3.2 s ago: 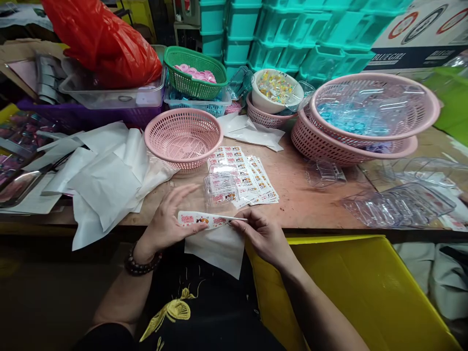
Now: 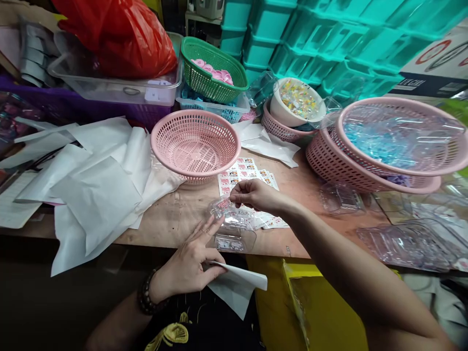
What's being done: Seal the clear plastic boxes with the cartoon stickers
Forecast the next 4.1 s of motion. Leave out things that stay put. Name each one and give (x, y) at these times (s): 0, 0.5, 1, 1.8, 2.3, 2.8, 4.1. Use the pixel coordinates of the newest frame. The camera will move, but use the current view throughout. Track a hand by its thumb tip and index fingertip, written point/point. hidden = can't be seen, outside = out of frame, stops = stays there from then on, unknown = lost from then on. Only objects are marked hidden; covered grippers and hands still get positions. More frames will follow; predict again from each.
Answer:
mostly used white sticker sheet: (238, 285) (238, 285) (239, 281) (231, 274) (244, 289) (213, 309) (227, 263)
clear plastic box: (228, 214) (229, 214) (230, 214) (236, 220) (240, 198) (214, 205) (230, 215)
clear plastic box: (235, 241) (235, 241) (235, 241) (235, 241) hidden hidden (255, 193)
left hand: (220, 267)/(223, 268) (220, 266)/(224, 269) (219, 263)/(222, 265) (223, 253)/(222, 255) (228, 246)/(221, 244) (190, 262)/(186, 262) (227, 242)/(227, 243)
right hand: (225, 199)/(233, 201) (226, 200)/(233, 200) (226, 198)/(231, 201) (240, 232)/(243, 211) (251, 213)/(244, 191) (207, 212)/(213, 191) (240, 200)/(252, 179)

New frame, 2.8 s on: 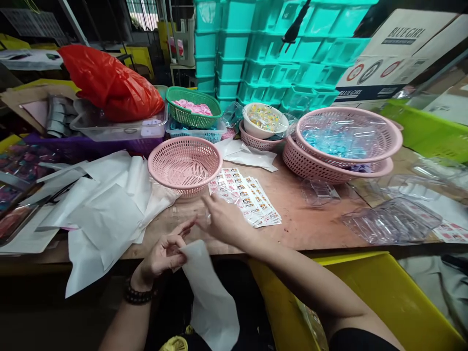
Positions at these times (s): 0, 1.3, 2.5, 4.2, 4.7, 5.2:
mostly used white sticker sheet: (211, 295) (224, 262) (253, 270) hidden (206, 280) (231, 249)
clear plastic box: (205, 210) (221, 217) (223, 227) (246, 227) hidden hidden
clear plastic box: hidden (235, 194) (250, 215) (221, 260) stops
left hand: (187, 256)/(185, 261) (222, 242)/(222, 244) (220, 249)/(220, 247) unknown
right hand: (200, 216)/(204, 199) (228, 203)/(236, 185) (238, 241)/(239, 198) (235, 244)/(242, 214) unknown

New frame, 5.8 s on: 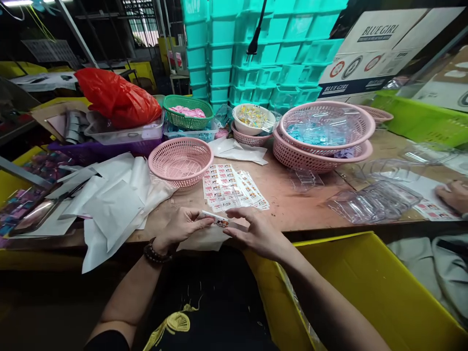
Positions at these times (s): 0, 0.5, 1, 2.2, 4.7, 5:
mostly used white sticker sheet: (209, 232) (206, 241) (118, 180) stops
clear plastic box: (196, 213) (196, 213) (229, 198) (207, 211) hidden hidden
clear plastic box: (306, 180) (306, 180) (306, 180) (306, 180) (313, 181) (251, 198)
left hand: (213, 222)/(213, 222) (202, 222)/(196, 224) unknown
right hand: (227, 226)/(226, 222) (245, 211)/(245, 213) (222, 210)/(241, 182) (215, 212)/(223, 216) (303, 173)/(310, 171) (263, 192)/(265, 190)

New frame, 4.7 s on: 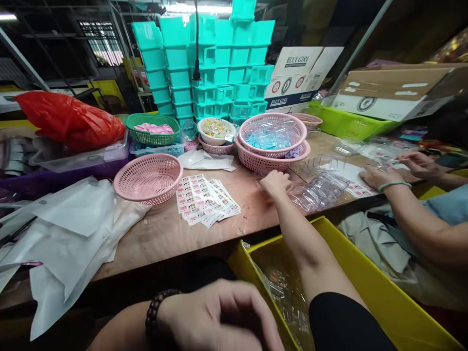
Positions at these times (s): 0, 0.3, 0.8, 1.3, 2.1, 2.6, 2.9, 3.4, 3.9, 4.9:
full cartoon sticker sheet: (195, 196) (195, 196) (195, 196) (197, 193) (185, 252) (176, 262) (178, 275) (179, 287) (172, 287) (154, 277)
clear plastic box: (269, 181) (217, 206) (171, 217) (165, 215) (156, 226) (156, 226) (156, 226) (156, 226) (156, 226) (177, 212)
right hand: (261, 175)/(266, 172) (231, 197)/(232, 195) (213, 200)/(216, 205) (210, 190)/(214, 194) (208, 228)/(212, 218) (187, 250)/(196, 243) (192, 251)/(198, 250) (187, 263)/(195, 264) (194, 259)/(183, 258) (190, 207)/(199, 186)

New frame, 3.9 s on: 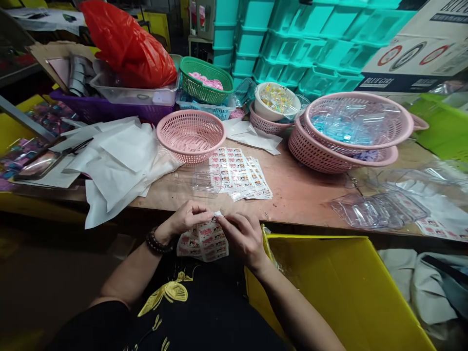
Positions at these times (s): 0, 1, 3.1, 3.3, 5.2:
full cartoon sticker sheet: (205, 238) (182, 223) (196, 225) (197, 226) hidden
clear plastic box: (206, 182) (216, 175) (216, 178) (215, 185) (243, 213)
left hand: (216, 216)/(211, 225) (191, 168)/(202, 180) (211, 175)/(215, 175) (211, 176)/(216, 175) unknown
right hand: (225, 224)/(216, 218) (227, 175)/(246, 156) (220, 171)/(223, 179) (221, 173)/(234, 167) (261, 221)/(268, 197)

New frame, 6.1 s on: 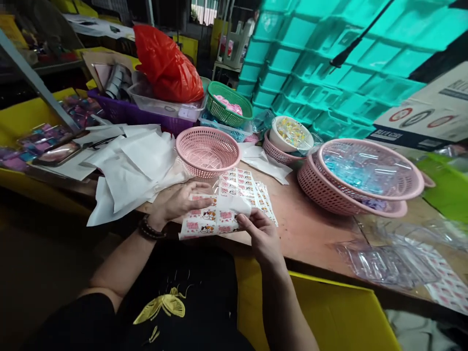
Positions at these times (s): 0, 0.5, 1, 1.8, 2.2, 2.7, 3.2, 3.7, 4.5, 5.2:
full cartoon sticker sheet: (214, 216) (219, 229) (224, 244) (218, 244) (211, 230) (198, 241) (184, 255) (165, 272) (166, 271) (172, 269)
clear plastic box: (225, 189) (225, 189) (225, 189) (225, 189) (225, 189) (225, 189) (224, 217) (224, 208) (220, 208) (219, 207)
left hand: (219, 200)/(216, 183) (216, 232)/(219, 227) (224, 238)/(221, 234) (213, 229)/(216, 217) (207, 220)/(205, 218) unknown
right hand: (233, 215)/(234, 217) (227, 229)/(231, 235) (225, 236)/(228, 235) (232, 224)/(226, 221) (245, 209)/(245, 204) (243, 194)/(263, 182) (236, 216)/(243, 215) (257, 213)/(256, 216) (228, 209)/(232, 215) (223, 210)/(230, 216)

